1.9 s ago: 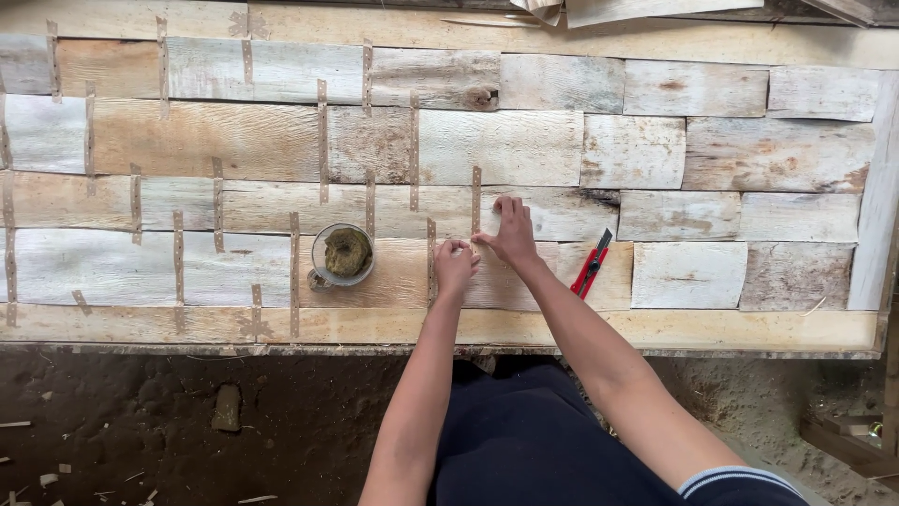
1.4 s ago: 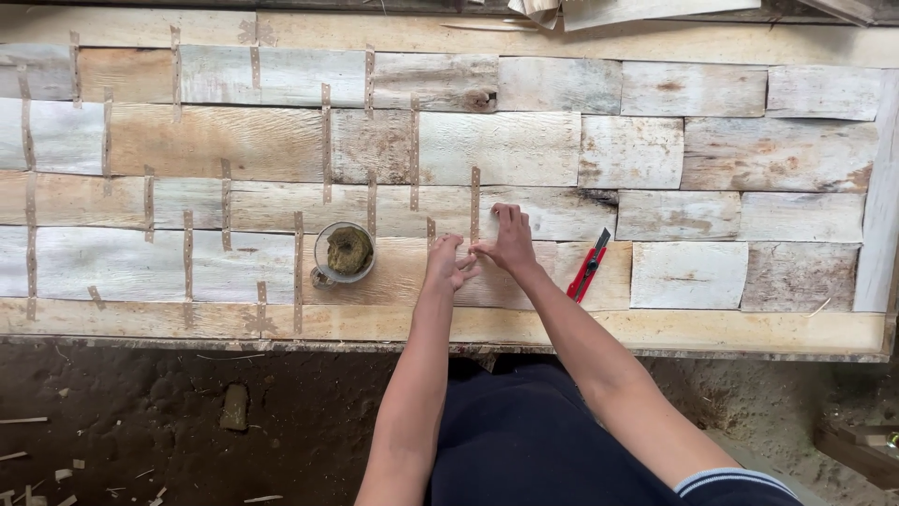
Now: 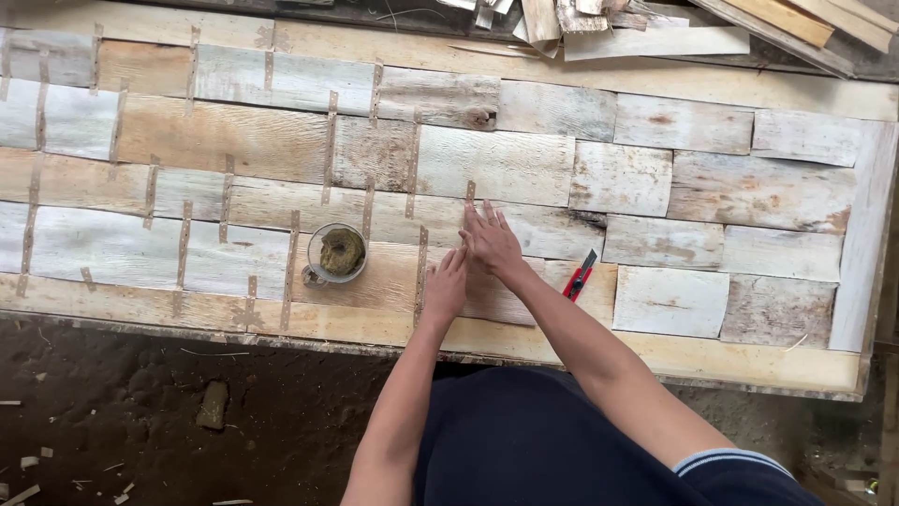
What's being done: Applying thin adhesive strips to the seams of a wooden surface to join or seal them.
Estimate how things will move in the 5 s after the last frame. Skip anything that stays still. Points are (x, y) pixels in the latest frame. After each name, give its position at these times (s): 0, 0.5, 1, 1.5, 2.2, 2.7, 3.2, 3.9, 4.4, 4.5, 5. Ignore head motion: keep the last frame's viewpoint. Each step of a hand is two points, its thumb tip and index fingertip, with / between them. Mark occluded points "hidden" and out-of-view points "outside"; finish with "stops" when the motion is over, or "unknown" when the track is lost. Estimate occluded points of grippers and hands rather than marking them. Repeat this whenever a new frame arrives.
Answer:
clear cup with sponge: (337, 254) (337, 254) (337, 254) (337, 254) (337, 254) (337, 254) (334, 257) (309, 252) stops
red utility knife: (579, 277) (579, 277) (579, 277) (579, 277) (579, 285) (590, 289) (581, 302) stops
left hand: (456, 285)/(470, 255) (465, 273)/(472, 261) (464, 273)/(470, 258) (463, 270)/(472, 251) (466, 302)/(475, 298) (392, 339)/(380, 331) (304, 279)/(307, 272) (321, 293)/(308, 266) (316, 288)/(304, 250) (318, 289)/(300, 242) (321, 283)/(314, 249)
right hand: (458, 231)/(466, 207) (458, 234)/(463, 211) (456, 231)/(465, 205) (462, 232)/(465, 209) (556, 291)/(586, 285) (579, 302)/(601, 297) (474, 271)/(476, 269) (378, 282)/(378, 288) (297, 297)/(304, 249) (297, 299)/(303, 248) (302, 288)/(304, 254)

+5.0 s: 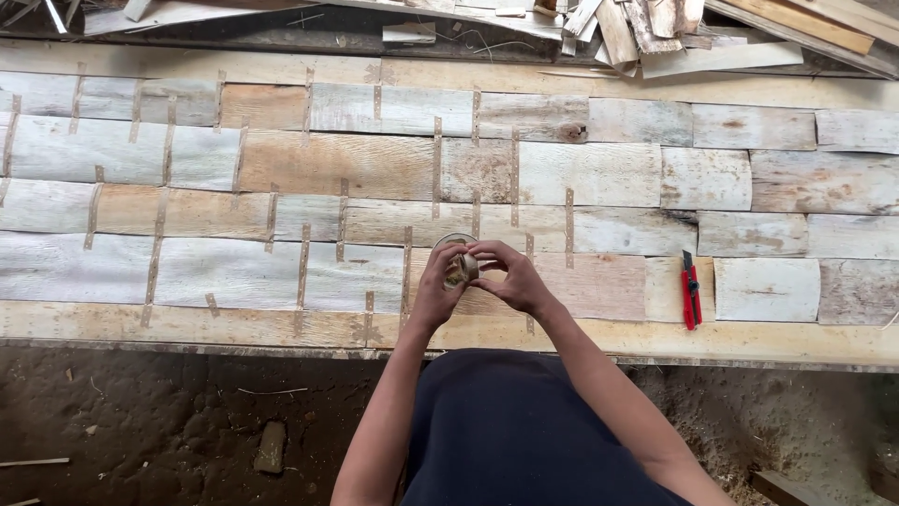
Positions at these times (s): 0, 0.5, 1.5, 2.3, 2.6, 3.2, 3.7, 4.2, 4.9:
small roll of brown tape: (462, 268) (464, 268) (473, 273) (475, 274) (478, 275) (477, 275) (473, 280) (480, 290) (477, 293)
left hand: (470, 281)/(468, 249) (478, 280)/(474, 245) (471, 290)/(479, 255) (473, 291)/(483, 258) (475, 291)/(485, 258) (481, 293)/(483, 252) (486, 291)/(483, 266) (485, 290)/(493, 272) (486, 291)/(493, 284)
right hand: (466, 283)/(468, 251) (479, 276)/(478, 259) (483, 280)/(483, 266) (486, 284)/(488, 268) (487, 283)/(488, 265) (492, 281)/(492, 271) (492, 276)/(490, 269) (499, 258)/(499, 244) (509, 247)/(511, 233)

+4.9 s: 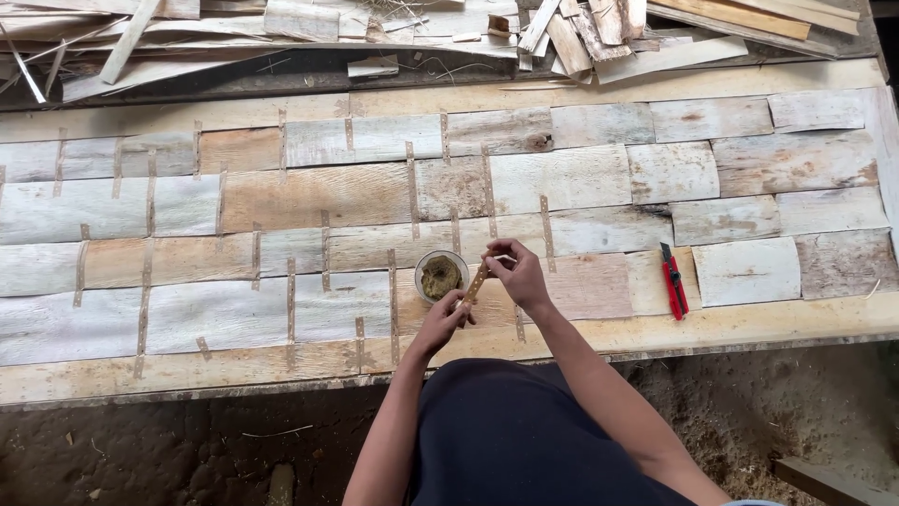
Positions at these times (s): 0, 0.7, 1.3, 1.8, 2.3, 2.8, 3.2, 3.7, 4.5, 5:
left hand: (471, 305)/(477, 297) (472, 297)/(471, 276) (475, 300)/(476, 286) (473, 299)/(479, 288) (469, 296)/(476, 287) (470, 293)/(476, 291) (474, 293)/(476, 296) (466, 293)/(471, 296) (465, 289)/(473, 288) (443, 291)/(465, 287)
right hand: (487, 259)/(487, 246) (470, 290)/(473, 288) (476, 274)/(478, 273) (469, 290)/(470, 280) (467, 295)/(472, 280) (469, 296)/(470, 278) (474, 293)/(475, 278) (467, 295)/(477, 281) stops

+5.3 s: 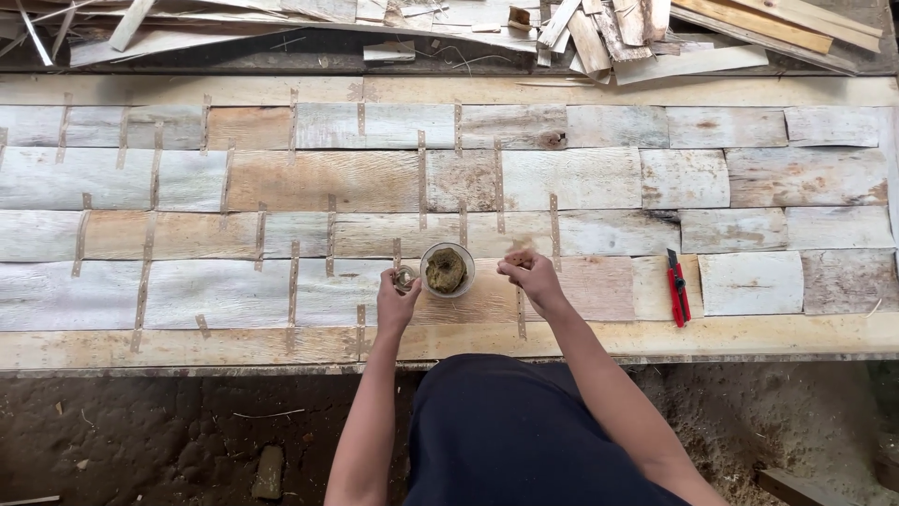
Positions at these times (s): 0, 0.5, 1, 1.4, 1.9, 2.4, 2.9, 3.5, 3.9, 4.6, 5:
clear cup with sponge: (447, 270) (447, 270) (491, 290) (508, 284) stops
perforated brown tape strip: (520, 250) (513, 254) (556, 255) (511, 259) (495, 287) (495, 283) (494, 283) (503, 283) (493, 282) (509, 290) (519, 289)
left hand: (423, 282)/(400, 273) (429, 280)/(418, 282) (467, 277)/(468, 279) (463, 283)/(465, 279) (514, 317)/(516, 304) (512, 322)/(509, 285) (511, 326)/(508, 287) (517, 325)/(512, 279) (512, 323)/(508, 282) (517, 324)/(509, 284) (521, 325)/(512, 277)
right hand: (498, 265)/(506, 259) (515, 270)/(521, 264) (572, 265)/(572, 263) (510, 255)/(512, 251) (520, 287)/(519, 287) (520, 286)/(516, 288) (515, 288)/(513, 301) (518, 289)/(512, 300) (516, 290)/(513, 298) (527, 293)/(524, 300) (540, 294)/(538, 298)

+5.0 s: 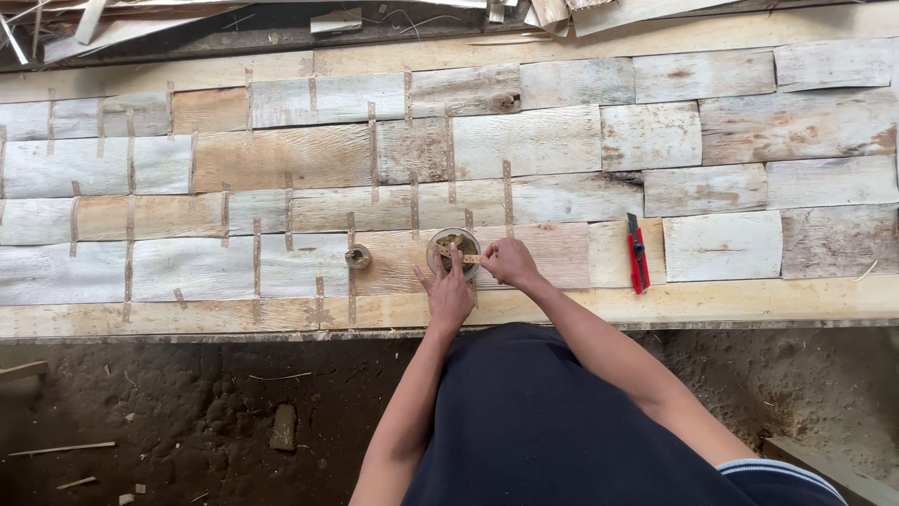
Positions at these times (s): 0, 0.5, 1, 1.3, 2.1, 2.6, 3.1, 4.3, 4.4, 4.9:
perforated brown tape strip: (462, 257) (470, 258) (478, 259) (489, 257) (516, 221) (500, 220) (473, 208) (481, 191) (486, 194) (504, 206)
left hand: (464, 292)/(455, 245) (465, 291)/(453, 243) (468, 290)/(452, 243) (468, 290)/(451, 244) (513, 225)/(520, 213) (495, 226)/(501, 212) (467, 215)/(464, 193) (483, 225)/(478, 188) (487, 224)/(483, 186) (501, 227)/(502, 197)
right hand: (482, 261)/(483, 265) (491, 264)/(492, 267) (506, 264)/(505, 265) (518, 256)/(517, 258) (528, 218)/(528, 230) (508, 218)/(508, 228) (487, 194)/(486, 204) (489, 193)/(488, 189) (494, 196)/(494, 192) (515, 195)/(515, 190)

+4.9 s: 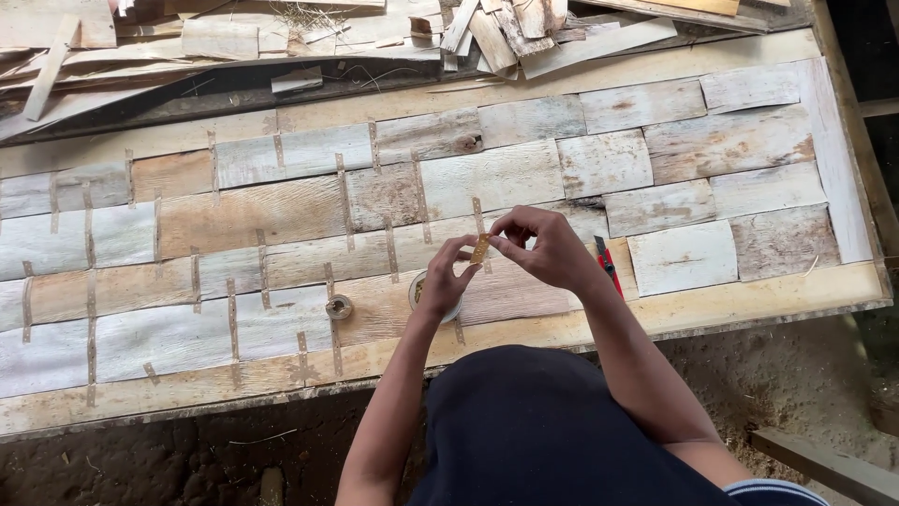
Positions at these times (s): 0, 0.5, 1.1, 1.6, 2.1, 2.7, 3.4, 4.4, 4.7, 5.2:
perforated brown tape strip: (480, 250) (486, 236) (499, 195) (498, 153) (481, 124) stops
left hand: (479, 267)/(477, 239) (482, 268)/(476, 244) (496, 249)/(483, 225) (503, 193)/(487, 179) (493, 156)/(464, 139) (489, 159)/(465, 146) (488, 161)/(468, 149) (487, 163)/(469, 153) (487, 164)/(470, 155) (479, 161)/(472, 156)
right hand: (491, 242)/(490, 237) (501, 212)/(501, 210) (509, 155)/(509, 152) (498, 113)/(501, 113) (476, 93)/(478, 92) (474, 96)/(474, 98) (473, 96)/(474, 95) (473, 101)/(476, 97) (473, 98)/(478, 96) (490, 145)/(491, 151)

